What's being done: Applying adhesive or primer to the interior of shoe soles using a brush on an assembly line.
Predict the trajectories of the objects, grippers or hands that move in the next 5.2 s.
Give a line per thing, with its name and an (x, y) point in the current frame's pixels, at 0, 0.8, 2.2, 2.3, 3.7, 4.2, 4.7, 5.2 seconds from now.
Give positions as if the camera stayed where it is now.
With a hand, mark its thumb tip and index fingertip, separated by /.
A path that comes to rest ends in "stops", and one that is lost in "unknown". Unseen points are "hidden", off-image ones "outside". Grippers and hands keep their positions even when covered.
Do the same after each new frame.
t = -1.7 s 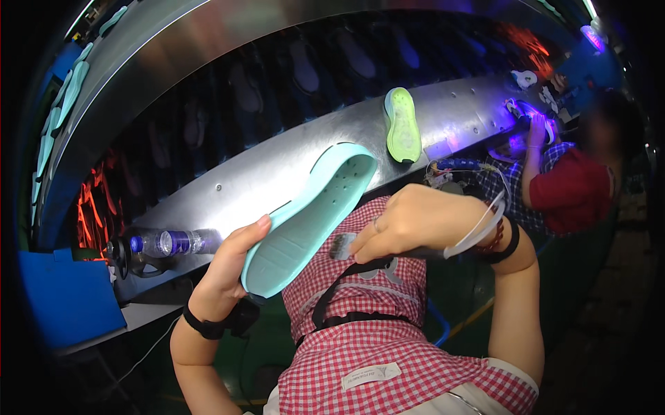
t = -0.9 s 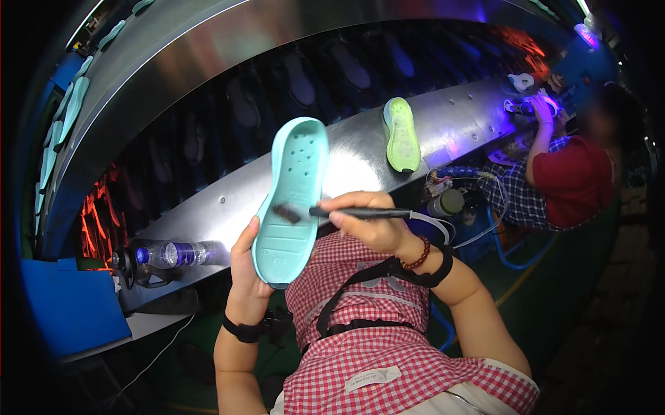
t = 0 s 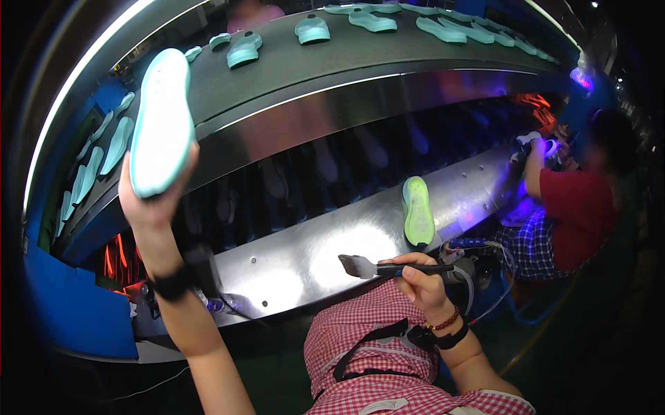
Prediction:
black-handled glue brush: (395, 270) (396, 260) (400, 248) (401, 247) (339, 250) (357, 270) (361, 315) (363, 303)
turquoise shoe sole: (162, 122) (151, 113) stops
turquoise shoe sole: (244, 50) (244, 50) (237, 63) (245, 65) (328, 283) (318, 287) (290, 275) (269, 271)
left hand: (132, 152)/(164, 128) (231, 101)/(196, 100) (235, 96)/(225, 84) (246, 95)/(232, 84) (284, 274)/(316, 256) (272, 273)/(306, 255) (245, 276)/(283, 249) (215, 284)/(251, 240)
right hand: (407, 270)/(393, 260) (402, 260)/(393, 254) (405, 249)/(399, 241) (407, 250)/(401, 240) (327, 260)/(323, 249) (342, 286)/(334, 273) (349, 322)/(339, 310) (356, 315)/(346, 306)

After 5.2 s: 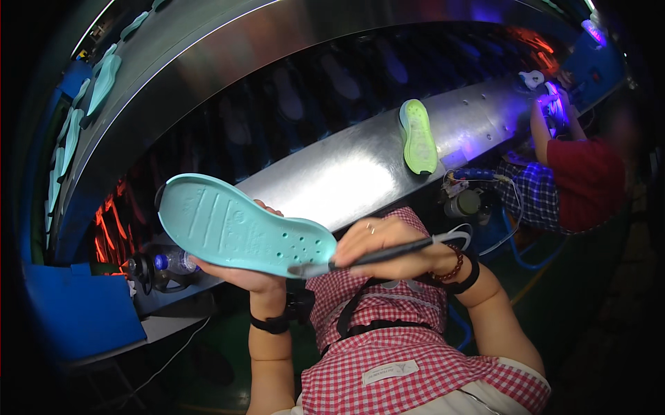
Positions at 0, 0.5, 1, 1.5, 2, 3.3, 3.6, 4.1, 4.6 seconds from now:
black-handled glue brush: (364, 258) (356, 273) (389, 275) (405, 266) (370, 245) (371, 264) (362, 246) (355, 279) (370, 300)
turquoise shoe sole: (245, 232) (268, 191) (348, 230) (323, 245) (283, 233) (247, 235) (245, 221) (250, 191) (264, 177)
left hand: (190, 258)/(222, 196) (239, 249)/(279, 207) (300, 247)/(328, 231) (265, 256)/(302, 243) (232, 224)/(279, 195) (184, 265)/(223, 197) (191, 253)/(235, 195) (221, 243)/(256, 197) (220, 226)/(264, 189)
right hand: (357, 274)/(344, 264) (354, 288)/(338, 274) (385, 296)/(366, 292) (400, 275)/(383, 271) (365, 262)/(356, 245) (365, 281)/(351, 271) (360, 258)/(346, 246) (349, 289)/(335, 275) (365, 312)/(352, 304)

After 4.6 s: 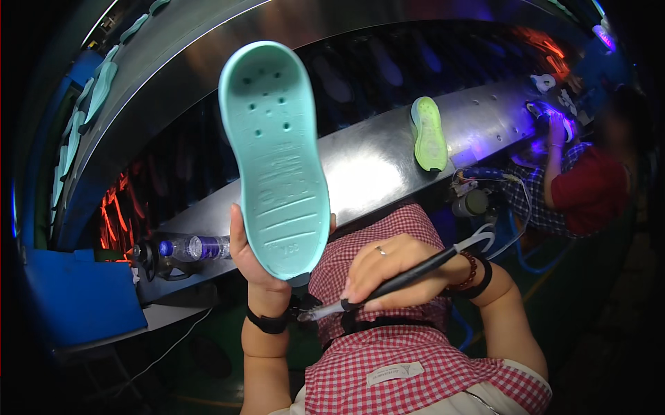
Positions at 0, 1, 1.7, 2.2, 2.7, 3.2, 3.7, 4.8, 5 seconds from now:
black-handled glue brush: (379, 288) (418, 237) (388, 219) (405, 188) (412, 177) (419, 178) (428, 164) (362, 246) (374, 214)
turquoise shoe sole: (276, 164) (340, 228) (318, 193) (141, 50) stops
turquoise shoe sole: hidden hidden outside outside outside outside (209, 41) (304, 214) (322, 219)
left hand: (230, 208)/(277, 172) (299, 226)/(324, 228) (272, 203)/(311, 194) (107, 82)/(138, 66) outside (213, 6)/outside (170, 113)/(181, 100) (264, 213)/(295, 189) (271, 212)/(312, 190)
right hand: (373, 301)/(360, 291) (420, 248)/(398, 243) (388, 220)/(377, 207) (413, 189)/(401, 182) (418, 176)/(410, 170) (423, 178)/(413, 172) (429, 172)/(425, 157) (356, 251)/(345, 242) (363, 227)/(353, 216)

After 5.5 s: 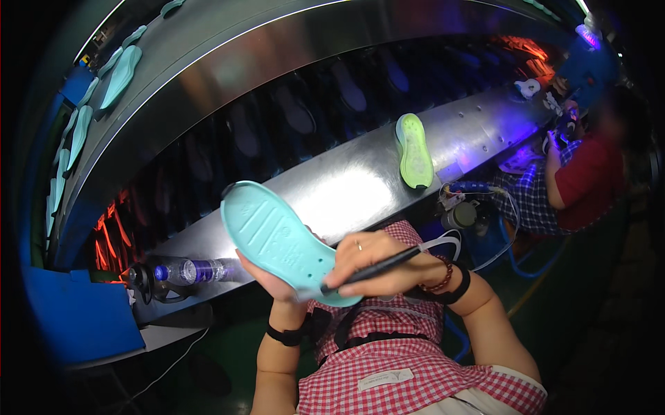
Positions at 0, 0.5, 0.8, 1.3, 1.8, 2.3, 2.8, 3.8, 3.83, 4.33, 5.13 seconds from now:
black-handled glue brush: (359, 275) (365, 260) (364, 252) (366, 278) (393, 274) (394, 263) (370, 257) (367, 285) (369, 291) (354, 280) (372, 315)
turquoise shoe sole: (288, 246) (256, 239) (253, 228) (318, 200) (335, 249) (312, 244) (288, 248) (258, 247) (256, 247) (271, 207) (274, 186)
left hand: (239, 250)/(280, 216) (201, 260)/(239, 207) (208, 258)/(246, 204) (272, 244)/(305, 221) (290, 259)/(320, 247) (240, 268)/(280, 253) (242, 237)/(288, 216) (198, 265)/(237, 205) (195, 267)/(236, 205) (239, 257)/(272, 214) (224, 238)/(265, 202)
right hand: (348, 289)/(334, 279) (357, 283)/(344, 271) (357, 269)/(344, 258) (361, 294)/(345, 281) (391, 290)/(373, 290) (392, 275)/(377, 266) (367, 274)/(356, 258) (360, 293)/(348, 284) (363, 305)/(349, 297) (348, 294)/(336, 282) (364, 330)/(353, 322)

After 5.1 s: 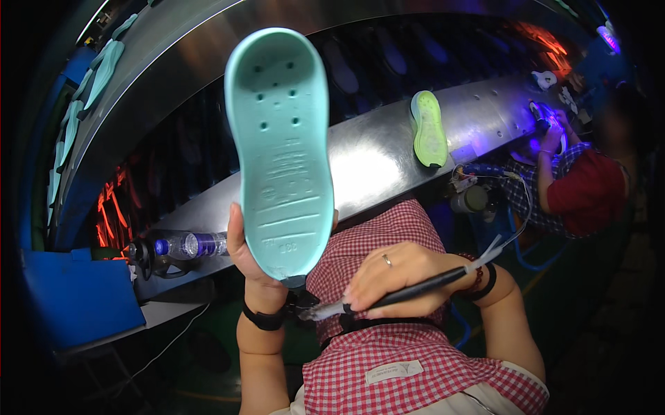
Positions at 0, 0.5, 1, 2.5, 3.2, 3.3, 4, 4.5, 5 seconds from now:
black-handled glue brush: (384, 298) (396, 268) (417, 228) (409, 188) (415, 177) (416, 176) (428, 163) (368, 188) (336, 229)
turquoise shoe sole: (283, 156) (355, 226) (341, 227) (137, 35) stops
turquoise shoe sole: hidden hidden hidden outside outside outside (217, 57) (331, 220) (316, 215)
left hand: (226, 209)/(272, 171) (309, 223)/(338, 221) (298, 226)/(322, 222) (97, 58)/(140, 53) outside outside (202, 129)/(212, 101) (274, 210)/(330, 186) (272, 210)/(307, 188)
right hand: (375, 314)/(364, 305) (396, 275)/(381, 275) (416, 238)/(399, 233) (418, 189)/(405, 179) (422, 175)/(411, 170) (422, 175)/(412, 170) (431, 174)/(431, 153) (363, 191)/(355, 181) (331, 235)/(322, 222)

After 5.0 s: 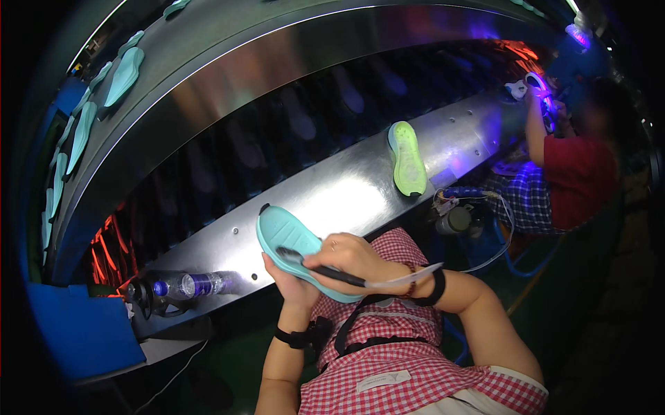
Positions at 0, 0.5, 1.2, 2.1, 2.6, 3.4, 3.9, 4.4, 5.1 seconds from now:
black-handled glue brush: (322, 270) (345, 269) (372, 287) (361, 280) (401, 290) (364, 263) (375, 303) (364, 279) (358, 263)
turquoise shoe sole: (303, 255) (311, 263) (258, 258) (310, 217) (336, 256) (284, 255) (283, 258) (271, 256) (254, 230)
left hand: (261, 255)/(292, 231) (256, 259)/(295, 232) (206, 273)/(239, 223) (266, 259)/(297, 237) (296, 276)/(322, 255) (234, 245)/(273, 217) (228, 256)/(282, 222) (213, 267)/(263, 215) (215, 267)/(256, 216)
right hand: (318, 275)/(308, 265) (335, 287)/(322, 273) (363, 297)/(350, 285) (356, 303)/(341, 293) (390, 301)/(372, 302) (360, 277)/(350, 262) (364, 304)/(352, 297) (357, 299)/(345, 288) (359, 271)/(347, 258)

